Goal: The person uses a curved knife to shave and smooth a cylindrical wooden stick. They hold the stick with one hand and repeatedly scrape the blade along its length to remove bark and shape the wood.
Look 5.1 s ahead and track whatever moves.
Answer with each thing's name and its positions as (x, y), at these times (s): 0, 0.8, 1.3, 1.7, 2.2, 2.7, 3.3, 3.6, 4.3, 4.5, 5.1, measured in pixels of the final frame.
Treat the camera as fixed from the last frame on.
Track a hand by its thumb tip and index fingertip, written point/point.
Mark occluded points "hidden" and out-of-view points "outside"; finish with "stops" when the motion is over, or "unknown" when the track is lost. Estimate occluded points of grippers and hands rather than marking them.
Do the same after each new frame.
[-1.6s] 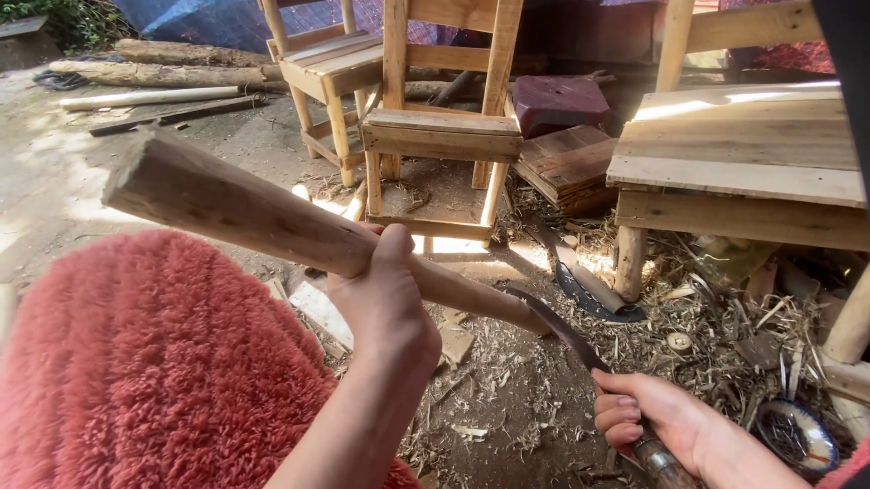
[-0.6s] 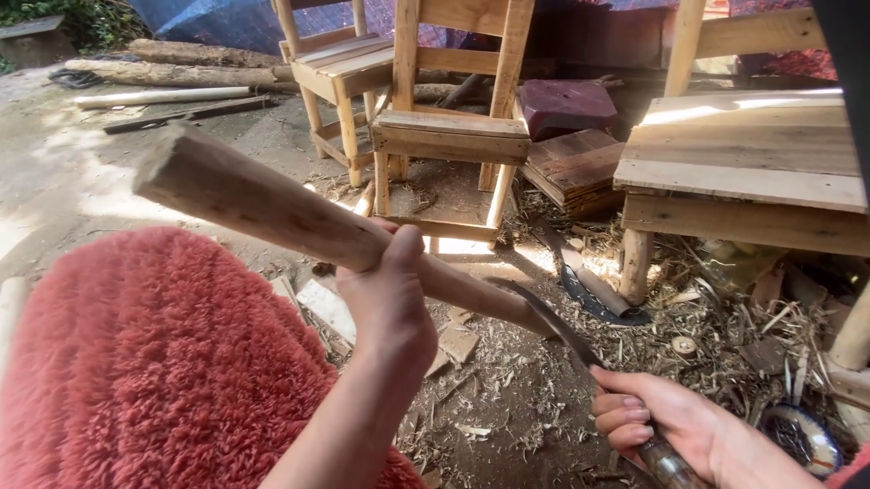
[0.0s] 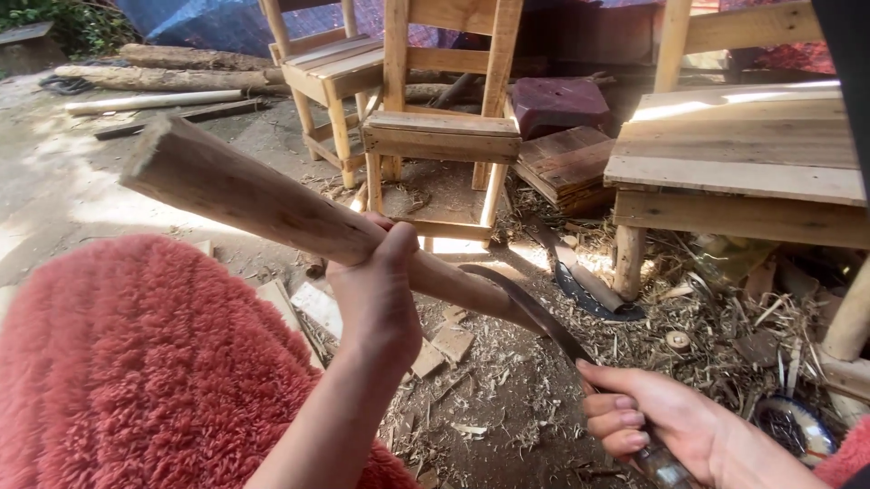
shaved wooden stick: (337, 236) (351, 222) (364, 219) (370, 218) (385, 209) (370, 199) (347, 180) (366, 196) (356, 179) (372, 202) (347, 185)
curved knife: (575, 353) (585, 356) (584, 354) (582, 347) (605, 339) (560, 318) (524, 276) (573, 321) (494, 265) (543, 318) (506, 289)
left hand: (421, 235)/(393, 237) (432, 231)/(405, 220) (436, 210)/(399, 202) (436, 215)/(400, 200) (457, 212)/(432, 198) (354, 160)/(357, 179) (368, 162)/(350, 188) (382, 172)/(350, 198) (383, 177)/(358, 181) (376, 181)/(350, 189) (361, 169)/(332, 195)
right hand: (584, 370)/(590, 381) (593, 373)/(613, 393) (589, 366)/(613, 386) (582, 364)/(576, 374) (600, 364)/(589, 350) (555, 351)/(542, 332) (525, 314)/(506, 274) (564, 336)/(553, 319) (509, 324)/(505, 306) (548, 357)/(542, 341) (520, 346)/(511, 317)

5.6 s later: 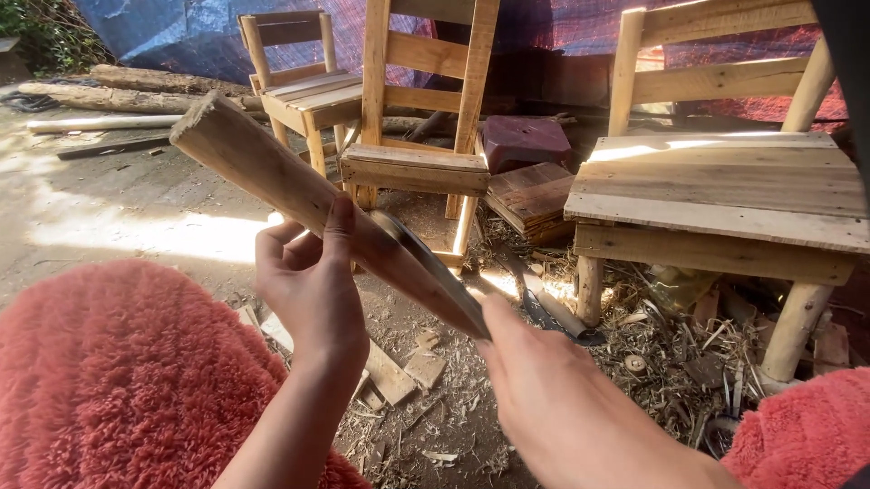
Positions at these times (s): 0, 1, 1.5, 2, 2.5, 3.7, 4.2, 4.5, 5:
curved knife: (469, 307) (475, 299) (449, 294) (468, 308) (440, 287) (462, 311) (463, 316) (470, 309) (475, 305)
left hand: (344, 202)/(318, 222) (342, 203)/(329, 205) (320, 212)/(314, 217) (329, 209)/(319, 217) (337, 203)/(315, 226) (344, 203)/(313, 243) (341, 205)/(314, 249) (351, 201)/(321, 243) (360, 201)/(331, 240)
right hand: (484, 361)/(482, 355) (489, 349)/(490, 360) (473, 355)/(459, 329) (488, 356)/(478, 360) (515, 379)/(508, 381) (474, 373)/(469, 345) (495, 379)/(489, 356) (496, 379)/(495, 372) (496, 372)/(496, 362)

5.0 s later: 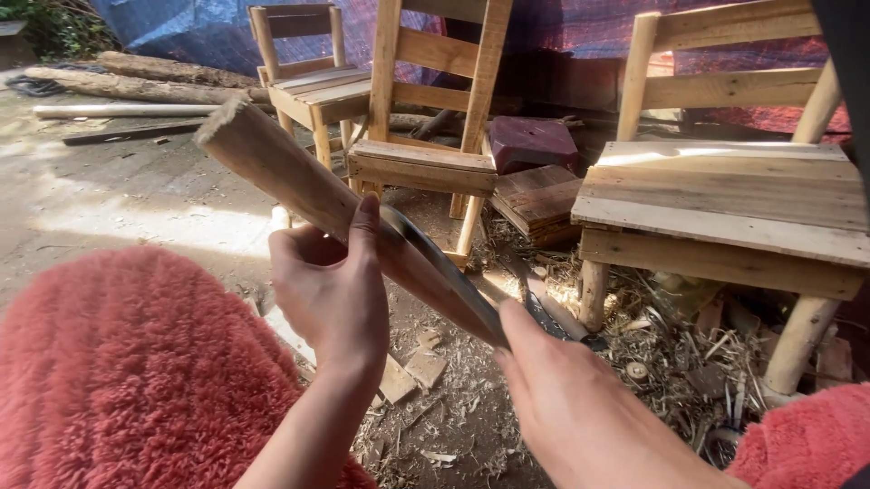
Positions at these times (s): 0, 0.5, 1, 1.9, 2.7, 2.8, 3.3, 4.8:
shaved wooden stick: (351, 221) (351, 227) (359, 245) (371, 221) (397, 188) (405, 190) (434, 174) (508, 141)
curved knife: (480, 308) (489, 320) (516, 350) (528, 334) (535, 316) (569, 334) (575, 324) (590, 281)
left hand: (369, 200)/(338, 238) (371, 200)/(328, 241) (364, 201)/(325, 242) (366, 195)/(349, 207) (395, 180)/(385, 179) (399, 181)/(387, 178) (438, 169)/(418, 170) (536, 132)/(486, 146)
right hand: (499, 376)/(499, 366) (501, 379)/(503, 379) (526, 402)/(526, 374) (542, 378)/(531, 365) (549, 376)/(548, 351) (575, 374)/(568, 363) (580, 371)/(570, 346) (595, 329)/(584, 297)

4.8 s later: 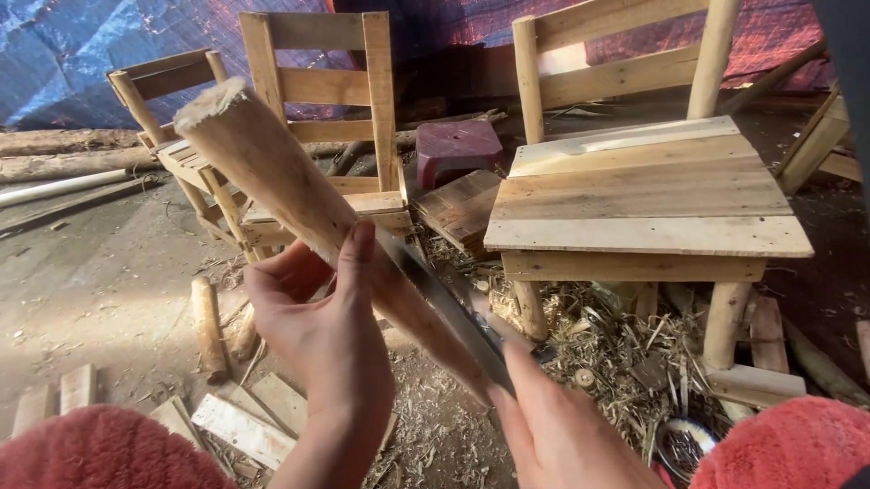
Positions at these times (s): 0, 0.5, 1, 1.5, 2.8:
shaved wooden stick: (340, 244) (338, 250) (359, 247) (348, 251) (332, 254)
curved knife: (483, 350) (508, 375) (515, 366) (489, 331) (485, 365)
left hand: (366, 232)/(321, 252) (373, 239)/(326, 265) (388, 249)/(355, 259) (361, 255)/(342, 250) (357, 250)/(320, 261)
right hand: (490, 410)/(482, 366) (508, 417)/(484, 388) (513, 405)/(491, 393) (501, 388)/(484, 346) (497, 413)/(489, 382)

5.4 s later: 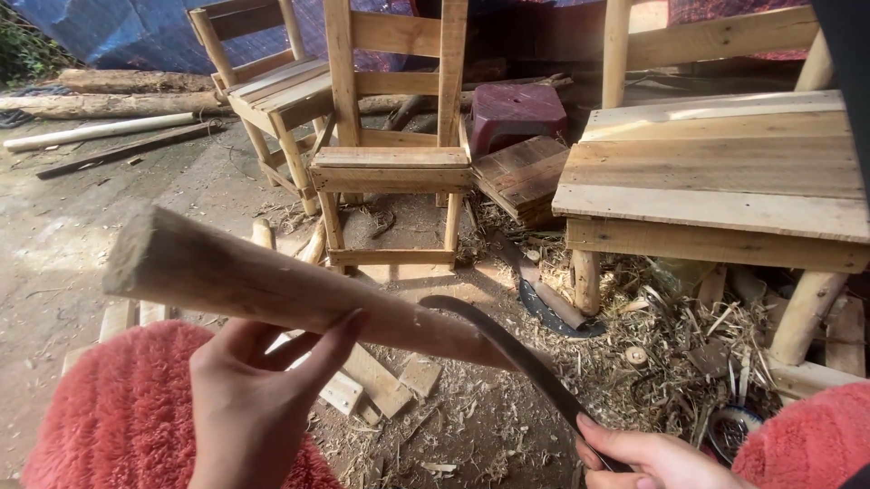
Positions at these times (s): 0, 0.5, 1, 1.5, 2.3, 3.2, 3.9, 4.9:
shaved wooden stick: (315, 302) (320, 299) (326, 294) (347, 337) (344, 329) (353, 331) (363, 306) (378, 317)
curved knife: (557, 394) (569, 394) (589, 402) (582, 393) (556, 396) (561, 385) (577, 390) (597, 402)
left hand: (358, 336)/(337, 300) (355, 327)/(334, 277) (370, 278)/(336, 255) (368, 298)/(338, 305) (360, 293)/(325, 297) (385, 307)/(358, 294) (376, 266)/(359, 273) (368, 268)/(341, 281)
right hand: (586, 423)/(586, 452) (593, 426)/(599, 456) (624, 439)/(626, 469) (600, 435)/(583, 394) (581, 432)/(552, 383) (580, 427)/(551, 376) (603, 430)/(576, 380) (614, 435)/(590, 387)

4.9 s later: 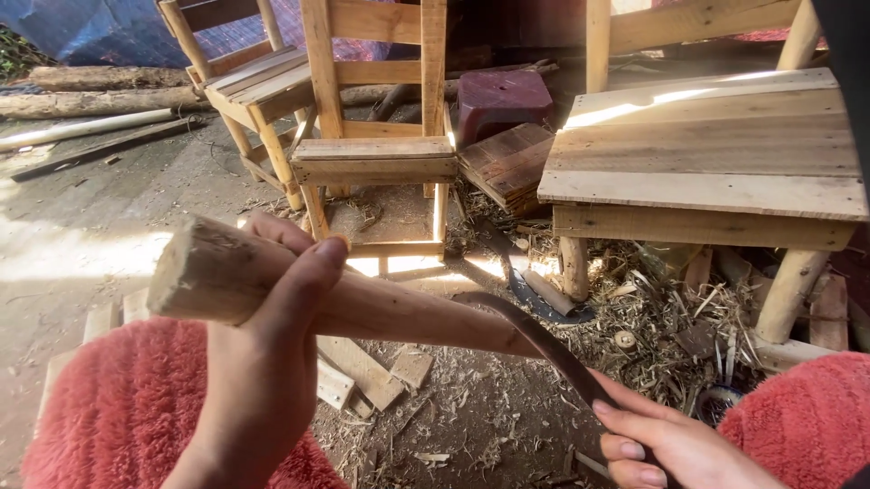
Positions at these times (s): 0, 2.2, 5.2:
shaved wooden stick: (351, 306) (430, 363) (440, 336)
curved knife: (582, 383) (589, 394) (578, 404)
left hand: (338, 255)/(311, 269) (443, 468)/(428, 420) unknown
right hand: (599, 414)/(576, 369) (614, 435)/(590, 399) (596, 439)/(573, 404)

